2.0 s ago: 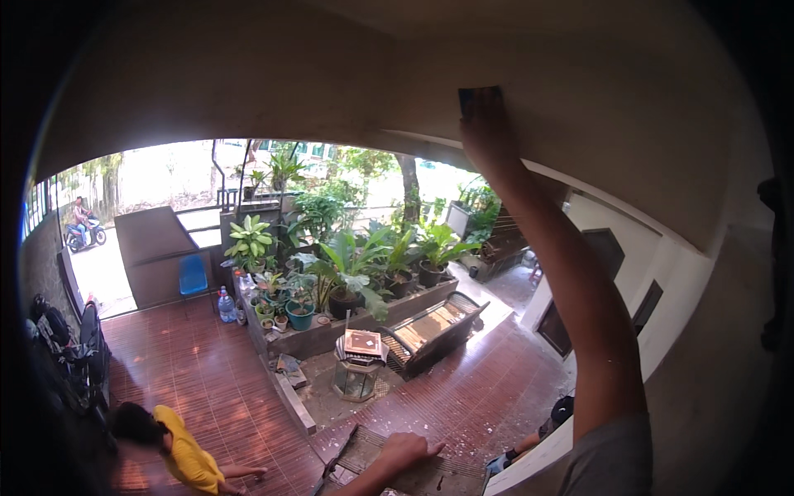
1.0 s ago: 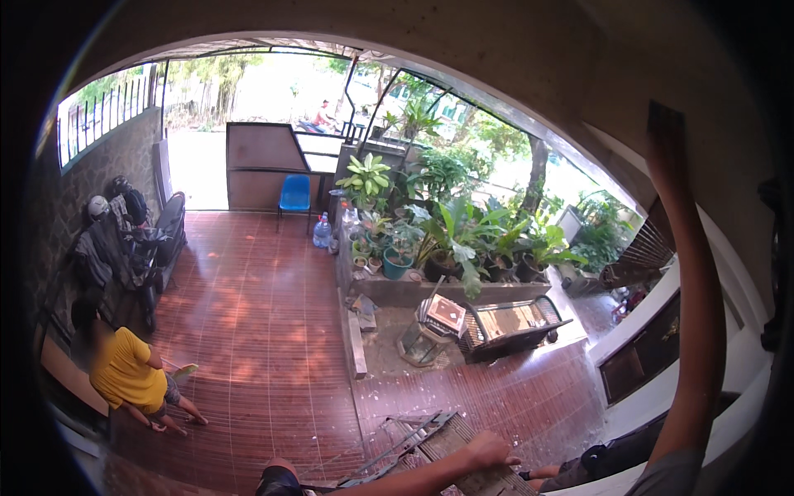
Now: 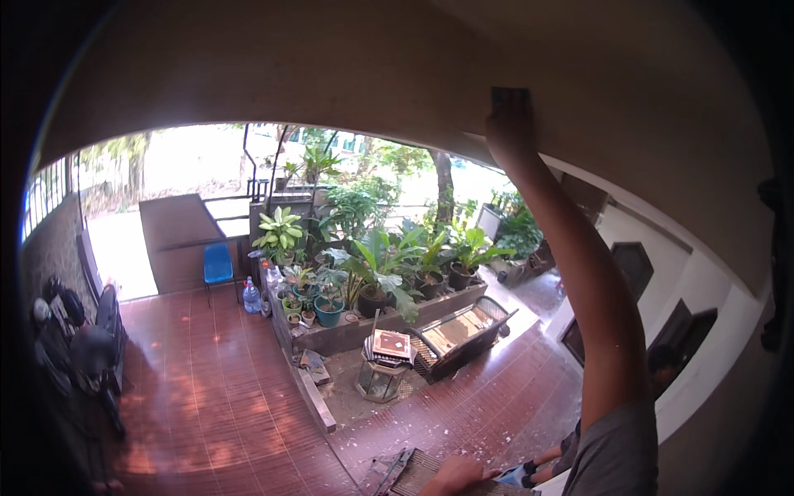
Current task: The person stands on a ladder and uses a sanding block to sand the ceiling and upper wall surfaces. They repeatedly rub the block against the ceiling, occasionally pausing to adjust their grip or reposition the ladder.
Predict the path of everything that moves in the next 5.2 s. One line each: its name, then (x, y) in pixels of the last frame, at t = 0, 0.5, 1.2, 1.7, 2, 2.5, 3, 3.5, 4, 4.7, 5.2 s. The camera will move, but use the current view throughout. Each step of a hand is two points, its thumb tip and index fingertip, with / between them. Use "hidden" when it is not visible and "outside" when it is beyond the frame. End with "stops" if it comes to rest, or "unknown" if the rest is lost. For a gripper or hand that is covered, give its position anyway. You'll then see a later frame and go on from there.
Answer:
blue-backed sandpaper pad: (511, 104) (496, 125) (513, 118) (498, 87) (500, 71) (511, 69) (510, 64) (517, 72) (523, 78) (537, 126) (540, 88)
left hand: (499, 475)/(485, 467) (496, 478)/(480, 471) (499, 477)/(476, 478) (496, 474)/(478, 473) (497, 474)/(476, 476) (495, 482)/(469, 484) (499, 473)/(476, 477) (494, 476)/(476, 480) (491, 477)/(471, 484) (500, 472)/(474, 477) (502, 468)/(482, 468)
right hand: (506, 129)/(506, 104) (475, 131)/(474, 102) (494, 125)/(495, 93) (482, 102)/(484, 75) (486, 92)/(489, 67) (493, 72)/(497, 59) (496, 80)/(497, 57) (502, 85)/(508, 61) (502, 85)/(509, 68) (525, 132)/(523, 105) (533, 110)/(536, 85)

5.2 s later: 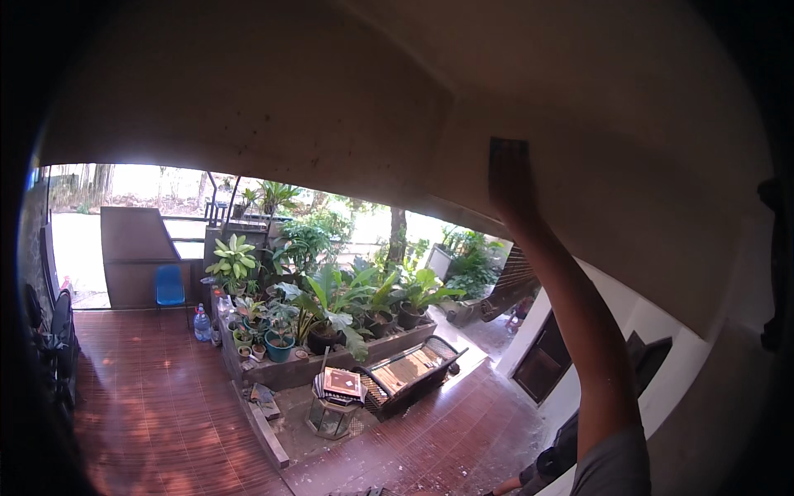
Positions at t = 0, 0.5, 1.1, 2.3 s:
blue-backed sandpaper pad: (509, 156) (520, 158) (527, 133) (545, 145)
right hand: (499, 177)/(505, 154) (504, 175)/(509, 160) (509, 160)/(519, 142) (535, 174)/(540, 153)

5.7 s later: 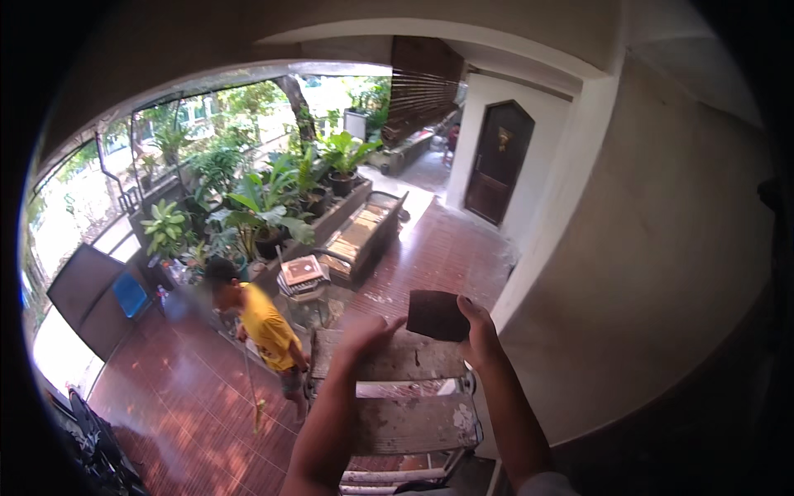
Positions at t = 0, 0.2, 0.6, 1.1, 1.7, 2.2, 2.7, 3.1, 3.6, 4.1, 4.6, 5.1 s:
blue-backed sandpaper pad: (438, 315) (442, 347) (441, 352) (453, 174) outside outside outside outside outside outside outside outside
left hand: (404, 320)/(379, 337) (407, 320)/(383, 336) (419, 313)/(404, 320) (465, 327)/(457, 326) (464, 341)/(452, 341) (469, 339)/(457, 341) stops
right hand: (457, 296)/(440, 300) (470, 332)/(454, 332) (460, 344)/(456, 351) (479, 213)/(475, 193) (399, 20)/outside (400, 16)/outside (405, 5)/outside (402, 0)/outside outside outside outside outside

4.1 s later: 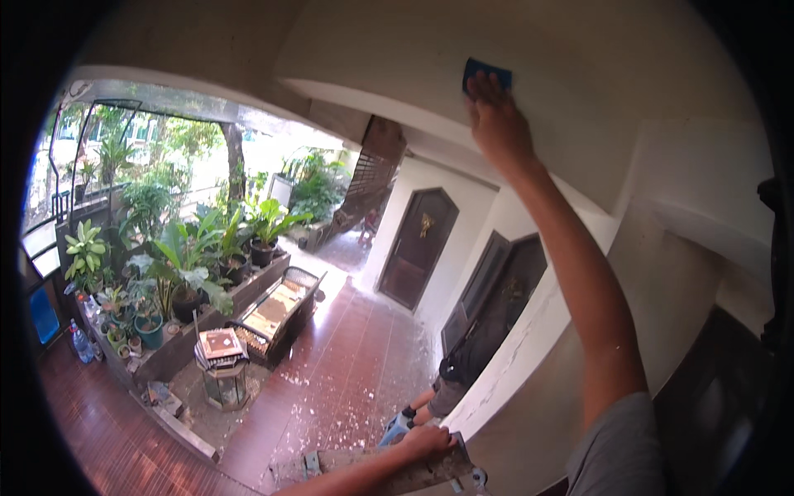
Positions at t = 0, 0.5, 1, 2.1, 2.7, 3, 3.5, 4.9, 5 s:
blue-backed sandpaper pad: (486, 81) (478, 40) (494, 54) (475, 27) (492, 79) (491, 87) hidden hidden hidden
left hand: (458, 440)/(439, 442) (460, 441)/(444, 443) (459, 440)/(441, 440) (447, 440)/(435, 435) (435, 439)/(424, 439) (440, 436)/(430, 436) (441, 437)/(431, 438) (451, 441)/(436, 439) (452, 440)/(437, 438)
right hand: (468, 89)/(472, 72) (464, 68)/(469, 51) (470, 57)/(478, 43) (467, 42)/(466, 37) (473, 87)/(477, 72) (475, 103)/(479, 85) (512, 451)/(489, 450) (520, 480)/(510, 472) (534, 463)/(528, 449)

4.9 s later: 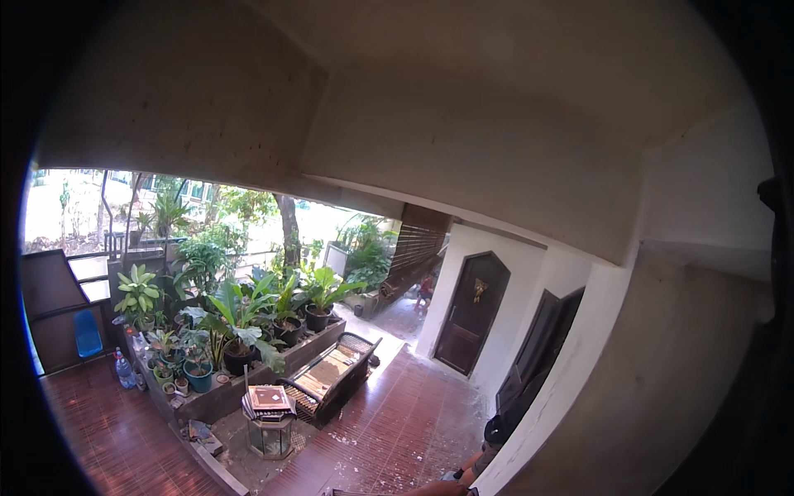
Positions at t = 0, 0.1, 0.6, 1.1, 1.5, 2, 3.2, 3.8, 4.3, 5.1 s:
blue-backed sandpaper pad: hidden hidden (520, 209) (492, 179) (491, 174) (493, 167) (510, 174) (503, 162) (515, 159) (512, 118)
right hand: outside outside (512, 236)/(511, 210) (477, 208)/(478, 185) (476, 202)/(478, 179) (477, 195)/(479, 171) (494, 197)/(498, 176) (494, 199)/(497, 176) (495, 169)/(502, 151) (496, 141)/(502, 126)

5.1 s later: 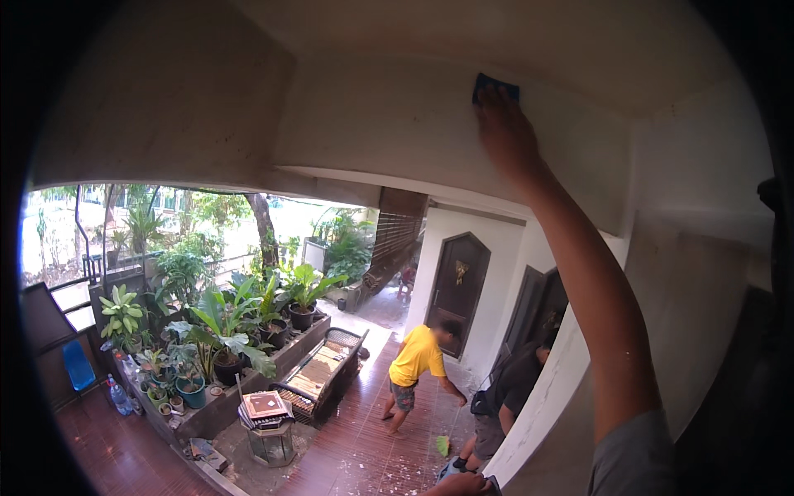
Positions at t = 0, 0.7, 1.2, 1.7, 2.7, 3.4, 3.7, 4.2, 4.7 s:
blue-backed sandpaper pad: (496, 93) (498, 83) (510, 102) (490, 220) outside outside hidden hidden hidden
left hand: (491, 486)/(480, 487) (488, 485)/(471, 488) (480, 485)/(467, 485) (477, 483)/(466, 484) (480, 480)/(462, 485) (490, 478)/(468, 485) stops
right hand: (481, 117)/(485, 101) (491, 108)/(490, 91) (495, 117)/(495, 108) (498, 267)/(496, 250) outside outside outside outside outside

